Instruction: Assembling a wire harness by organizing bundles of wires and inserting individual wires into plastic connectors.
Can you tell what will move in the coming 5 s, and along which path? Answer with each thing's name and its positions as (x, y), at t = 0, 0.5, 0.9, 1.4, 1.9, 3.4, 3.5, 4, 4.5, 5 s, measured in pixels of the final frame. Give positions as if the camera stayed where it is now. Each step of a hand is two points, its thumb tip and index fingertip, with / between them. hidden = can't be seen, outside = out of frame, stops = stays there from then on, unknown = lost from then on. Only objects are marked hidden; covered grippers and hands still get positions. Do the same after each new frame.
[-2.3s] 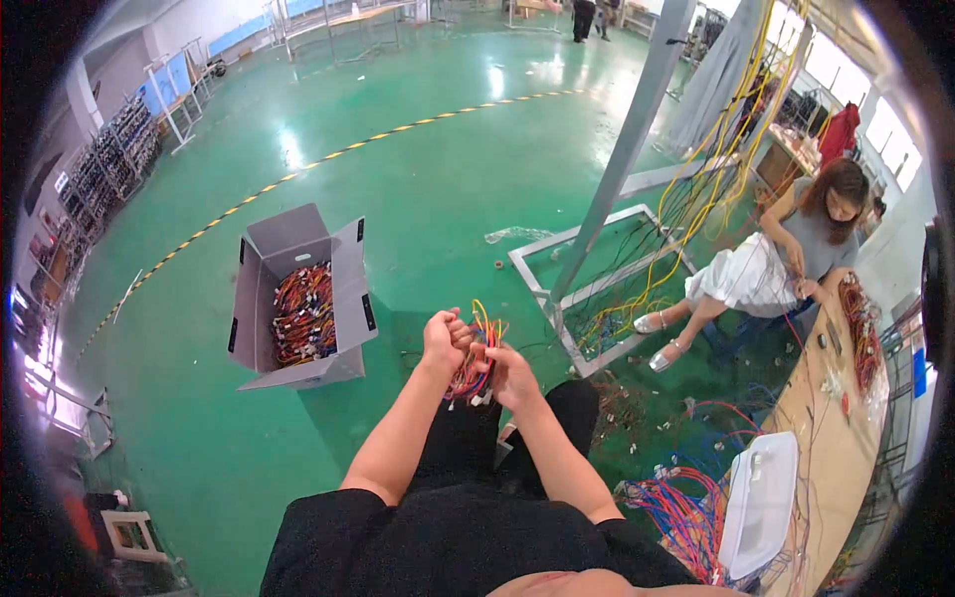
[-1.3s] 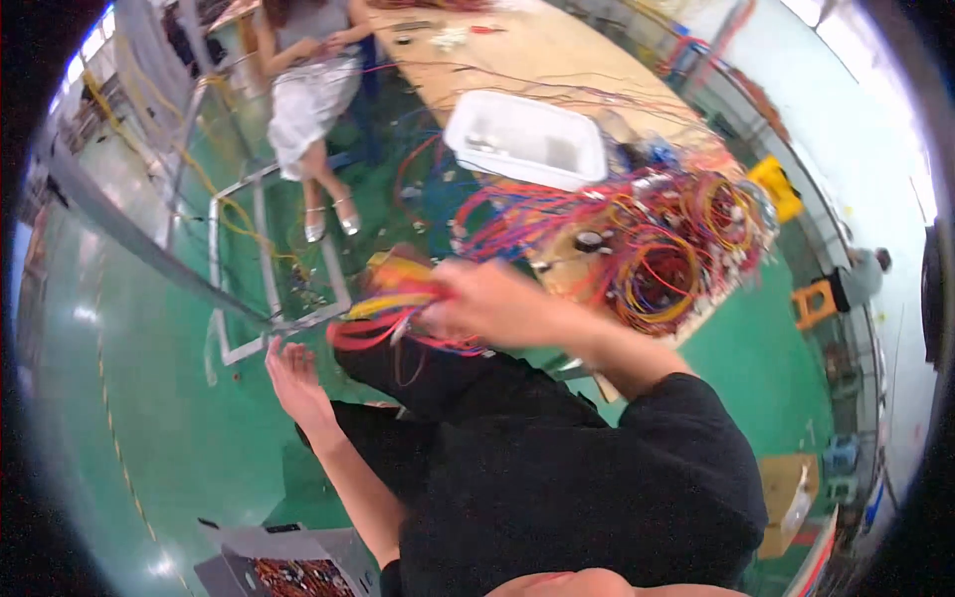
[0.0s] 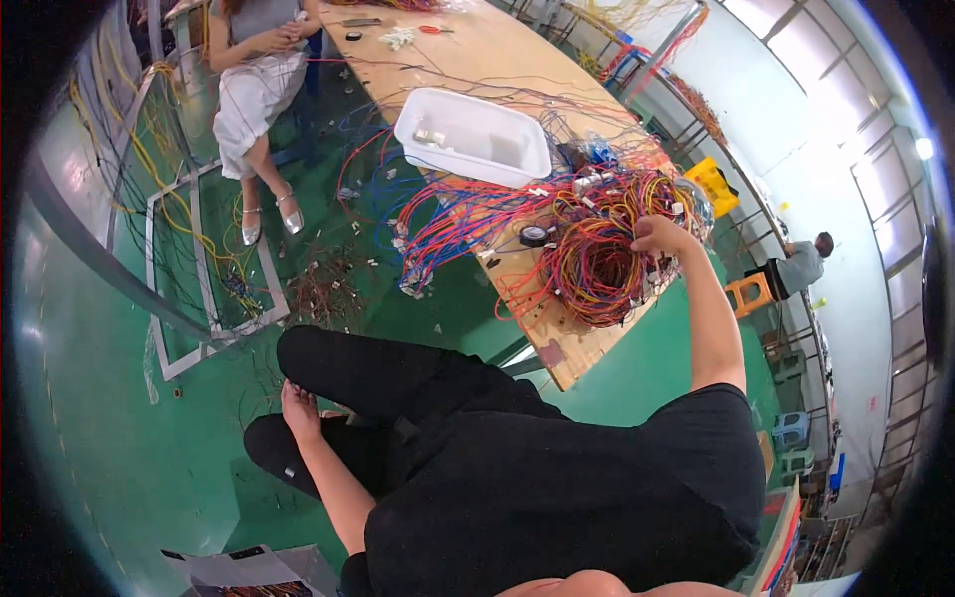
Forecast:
coiled multicolored wire harness: (597, 266) (601, 266) (611, 260) stops
left hand: (288, 383)/(289, 375) (267, 360)/(262, 351) (584, 323)/(593, 311) (601, 304)/(605, 296) (588, 306)/(598, 295) (257, 419)/(255, 414) (261, 449)/(260, 444) (304, 510)/(301, 505) (314, 441)/(308, 437) (325, 432)/(319, 428)
right hand: (637, 252)/(639, 242) (644, 270)/(645, 271) (638, 298)/(633, 297) (637, 290)/(635, 297) (632, 281)/(629, 287) (588, 244)/(584, 245) (564, 242)/(559, 244) (202, 175)/(201, 174) (163, 40)/(166, 29) unknown

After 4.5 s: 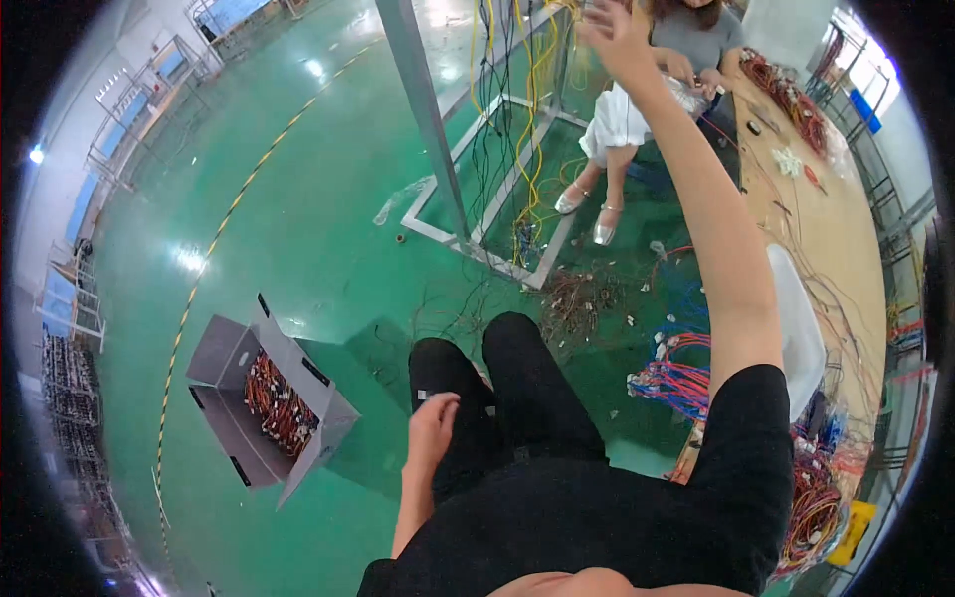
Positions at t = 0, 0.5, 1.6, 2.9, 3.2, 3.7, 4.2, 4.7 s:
long yellow wire: hidden outside outside (446, 473) (470, 462) (530, 441) (536, 425) (466, 441)
thin black wire: hidden hidden hidden hidden hidden hidden (518, 361) (502, 387)
left hand: (459, 404)/(460, 397) (474, 410)/(473, 402) (470, 396)/(478, 391) (278, 459)/(291, 455) (345, 449)/(356, 463) (481, 365)/(486, 366) (498, 394)/(507, 385) (454, 475)/(460, 475)
right hand: (609, 11)/outside outside unknown

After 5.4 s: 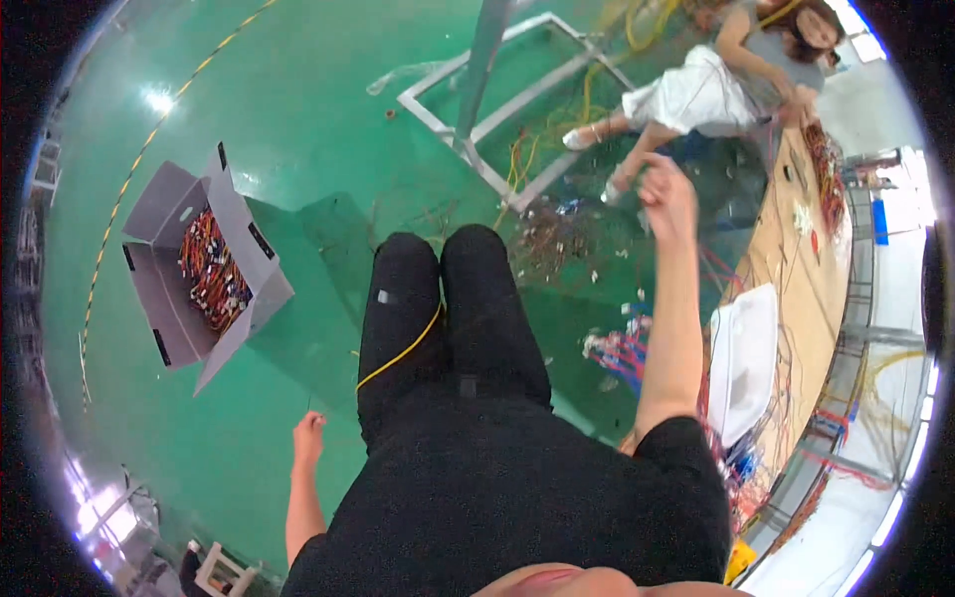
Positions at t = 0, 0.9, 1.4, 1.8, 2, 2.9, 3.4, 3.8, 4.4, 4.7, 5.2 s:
thin black wire: (500, 306) (576, 219) (624, 240) (674, 225) (690, 226) (692, 255) (641, 262) (633, 265) (631, 290) (691, 297) (706, 307)
tangle of blue and black wires: (567, 213) (567, 213) (583, 201) (564, 195) (570, 179) (610, 233) (627, 250) (611, 272) (595, 281) (604, 256) (660, 253)
left hand: (319, 423)/(322, 425) (501, 258)/(505, 251) (569, 206)/(565, 196) (531, 183)/(532, 181) (516, 162)/(517, 164) (661, 256)/(651, 236) (634, 260)/(629, 252) (625, 242)/(622, 241) (625, 213)/(618, 216) (593, 185)/(575, 170) (641, 270)/(638, 237)
right hand: (659, 157)/(649, 157) (659, 187)/(639, 181) (658, 264)/(648, 261) (715, 231)/(704, 239) (755, 248)/(746, 251) (735, 268)/(718, 281) (650, 281)/(652, 268) (654, 270)/(649, 275) (653, 301)/(650, 303) (718, 273)/(707, 268) (741, 282)/(728, 273)

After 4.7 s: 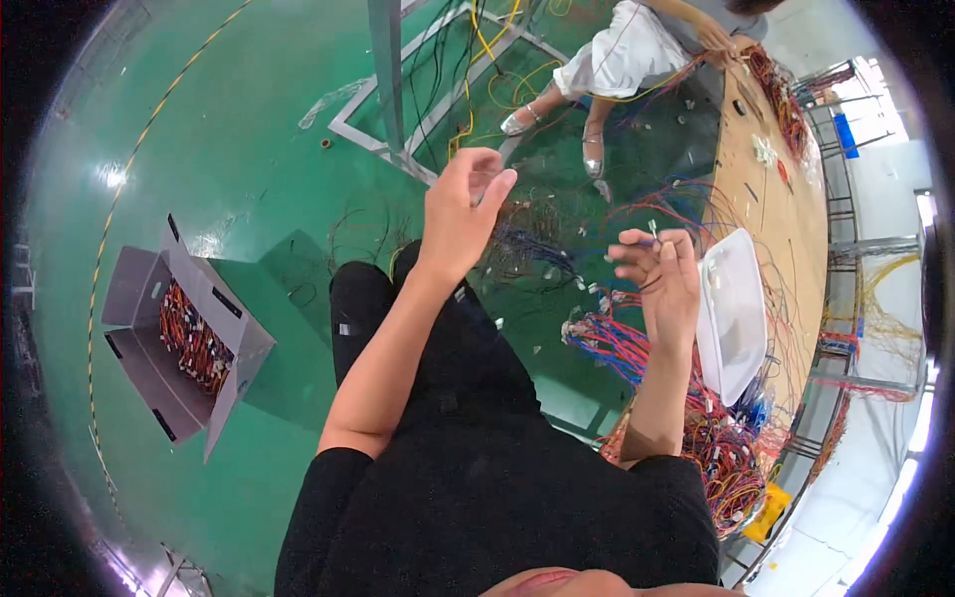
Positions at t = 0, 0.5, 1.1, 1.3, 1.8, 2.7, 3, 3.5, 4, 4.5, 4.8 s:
long yellow wire: (399, 342) (399, 342) (399, 342) (399, 342) (399, 342) (399, 342) (399, 342) (399, 342) (399, 342) (399, 342) (341, 410)
thin black wire: (645, 276) (662, 286) (596, 281) (581, 267) (536, 291) (517, 360) (522, 304) (629, 279) (601, 285) (718, 325) (628, 319)
tangle of blue and black wires: (540, 251) (596, 238) (524, 231) (491, 201) (493, 262) (493, 262) (493, 262) (497, 221) (476, 215) (353, 165) hidden
left hand: (510, 179)/(490, 167) (586, 254)/(575, 220) (553, 247)/(554, 257) (524, 215)/(505, 218) (420, 243)/(416, 236) (290, 455)/(289, 442) (418, 326)/(418, 312) (489, 217)/(497, 215) (460, 190)/(473, 198) (357, 169)/(344, 167) (409, 329)/(398, 329)
right hand: (670, 243)/(656, 240) (697, 249)/(680, 242) (616, 254)/(610, 242) (623, 267)/(619, 263) (656, 235)/(650, 227) (656, 234)/(651, 229) (616, 239)/(611, 236) (678, 262)/(667, 255) (632, 247)/(621, 244) (752, 268)/(738, 255) (678, 264)/(663, 252)

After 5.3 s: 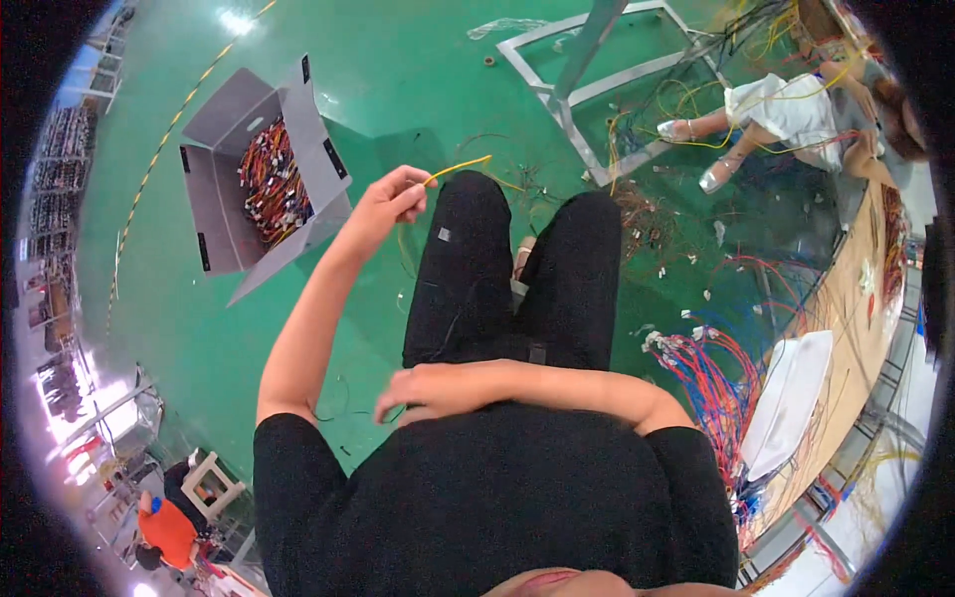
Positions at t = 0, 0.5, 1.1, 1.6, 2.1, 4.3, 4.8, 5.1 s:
long yellow wire: (425, 182) (448, 304) (525, 303) (578, 310) (710, 366) (503, 313) (538, 314) (544, 312)
long red wire: hidden hidden hidden (608, 197) (631, 271) (571, 295) (595, 296) (601, 296)
white plastic connector: hidden hidden hidden hidden hidden (531, 270) (559, 276) (564, 274)
left hand: (421, 189)/(429, 191) (334, 375)/(331, 378) (532, 206)/(553, 219) (346, 337)/(343, 328) (599, 302)/(604, 293) (546, 214)/(532, 275) (579, 226)/(561, 278) (580, 225)/(569, 280)
right hand: (408, 412)/(402, 404) (602, 203)/(587, 196) (496, 334)/(481, 340) (587, 234)/(573, 232) (607, 309)/(630, 275) (575, 305)/(585, 306) (598, 304)/(609, 308) (604, 300)/(613, 307)

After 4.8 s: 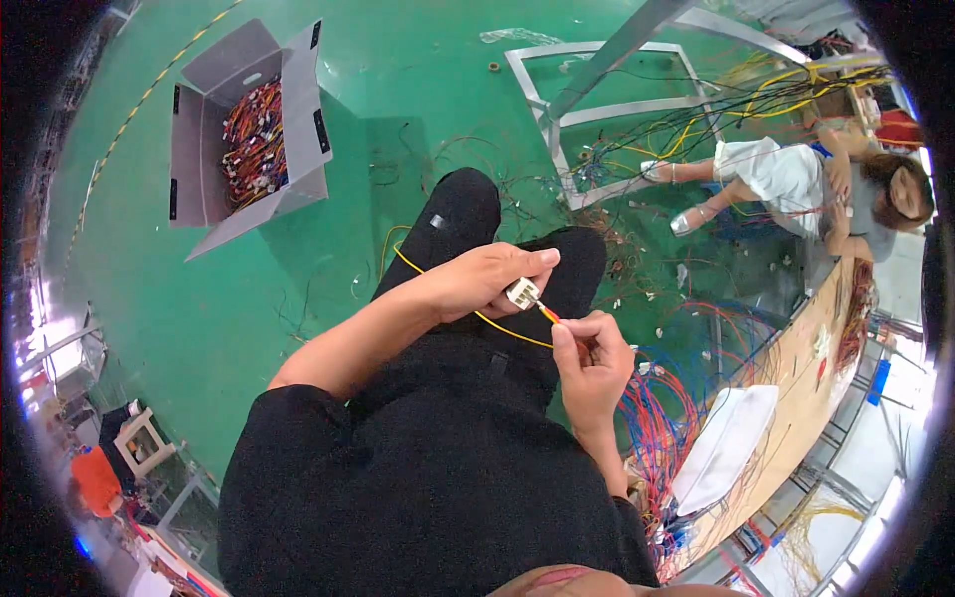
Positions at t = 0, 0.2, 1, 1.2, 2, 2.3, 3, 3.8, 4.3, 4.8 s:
long yellow wire: (500, 328) (503, 326) (507, 328) (507, 328) (514, 322) (510, 337) (484, 368) (492, 357) (487, 353) (471, 375)
long red wire: (554, 318) (559, 318) (566, 314) (564, 313) (557, 302) (560, 316) (520, 347) (534, 317) (532, 322) (520, 332)
white plastic connector: (522, 293) (527, 292) (536, 285) (534, 284) (536, 270) (526, 260) (535, 281) (543, 296) (537, 298) (496, 340)
left hand: (551, 247)/(524, 294) (551, 247)/(531, 298) (551, 259)/(531, 291) (549, 258)/(532, 290) (541, 248)/(521, 282) (529, 227)/(520, 271) (545, 255)/(535, 280) (551, 284)/(539, 285) (545, 297)/(535, 298) (503, 328)/(493, 327)
right hand: (556, 325)/(565, 331) (562, 323)/(570, 331) (569, 317)/(575, 322) (566, 316)/(574, 322) (574, 337)/(583, 345) (577, 331)/(582, 335) (572, 306)/(571, 341) (557, 316)/(544, 339) (547, 316)/(534, 335) (542, 254)/(525, 253)

